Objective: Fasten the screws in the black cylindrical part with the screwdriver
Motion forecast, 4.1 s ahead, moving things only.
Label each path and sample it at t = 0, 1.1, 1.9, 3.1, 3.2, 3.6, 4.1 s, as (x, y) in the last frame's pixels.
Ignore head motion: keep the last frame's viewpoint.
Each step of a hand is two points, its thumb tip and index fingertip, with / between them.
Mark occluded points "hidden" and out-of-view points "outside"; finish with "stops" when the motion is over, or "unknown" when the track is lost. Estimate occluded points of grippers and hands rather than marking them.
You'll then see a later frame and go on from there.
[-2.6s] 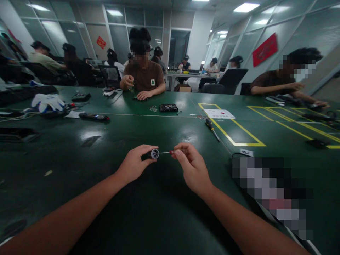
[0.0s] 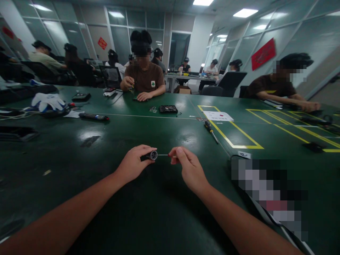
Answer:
small red-handled screwdriver: (171, 155) (175, 149) (172, 151) (173, 150) (172, 151) stops
right hand: (176, 148)/(170, 154) (181, 142)/(178, 146) (177, 146)/(174, 147) (175, 148)/(172, 148) (175, 148)/(172, 148) (176, 147)/(173, 147) (179, 146)/(175, 147)

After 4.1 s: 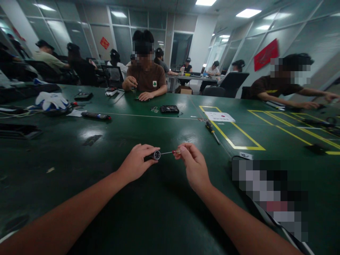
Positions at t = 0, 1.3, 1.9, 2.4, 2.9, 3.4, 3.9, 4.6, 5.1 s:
black cylindrical part with silver rim: (154, 155) (153, 153) (154, 154) (154, 154) (153, 154) (153, 155) (149, 151) (146, 156) (144, 152)
left hand: (156, 159)/(161, 149) (155, 158)/(160, 148) (154, 156)/(160, 147) (155, 157)/(161, 147) (154, 157)/(160, 148) (153, 157)/(159, 148) (152, 154)/(154, 146) (149, 158)/(151, 153) (149, 154)/(149, 150)

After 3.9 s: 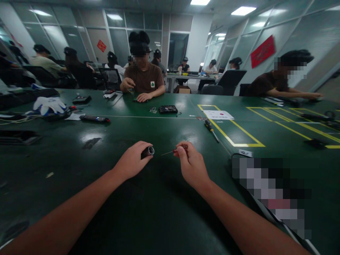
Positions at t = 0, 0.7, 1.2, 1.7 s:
black cylindrical part with silver rim: (148, 152) (145, 156) (143, 153) (136, 146)
left hand: (150, 155)/(153, 146) (148, 158)/(150, 154) (148, 155)/(148, 150) (144, 144)/(146, 143)

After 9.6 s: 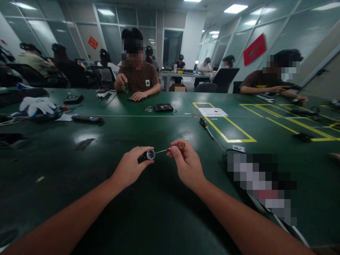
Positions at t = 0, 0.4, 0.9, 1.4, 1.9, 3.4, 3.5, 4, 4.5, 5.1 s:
right hand: (173, 147)/(170, 145) (171, 150)/(168, 147) (171, 152)/(167, 149) (170, 153)/(167, 149) (170, 153)/(167, 149) (170, 154)/(167, 150) (171, 153)/(168, 149) (169, 155)/(166, 151) (169, 154)/(166, 149) (171, 150)/(168, 147)

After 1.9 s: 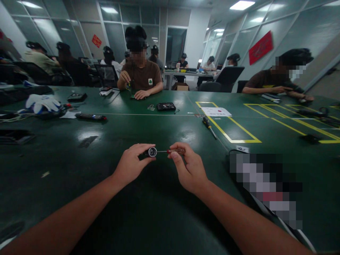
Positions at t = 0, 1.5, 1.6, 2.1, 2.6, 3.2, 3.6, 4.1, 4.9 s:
small red-handled screwdriver: (169, 151) (169, 153) (171, 151) (168, 152) (168, 152) (170, 150) (167, 152) (171, 149) (175, 146)
right hand: (172, 152)/(170, 148) (173, 153)/(170, 149) (174, 152)/(170, 148) (172, 154)/(169, 150) (172, 152)/(169, 148) (174, 149)/(171, 146) (169, 155)/(166, 151) (177, 145)/(173, 145) (185, 139)/(179, 141)

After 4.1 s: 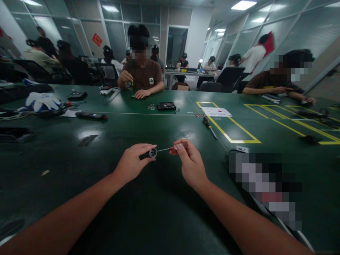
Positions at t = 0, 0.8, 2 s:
small red-handled screwdriver: (172, 149) (176, 146) (179, 144)
left hand: (154, 157)/(157, 146) (152, 155)/(155, 144) (158, 161)/(159, 154)
right hand: (178, 144)/(174, 145) (186, 139)/(180, 140) (189, 139)/(183, 139)

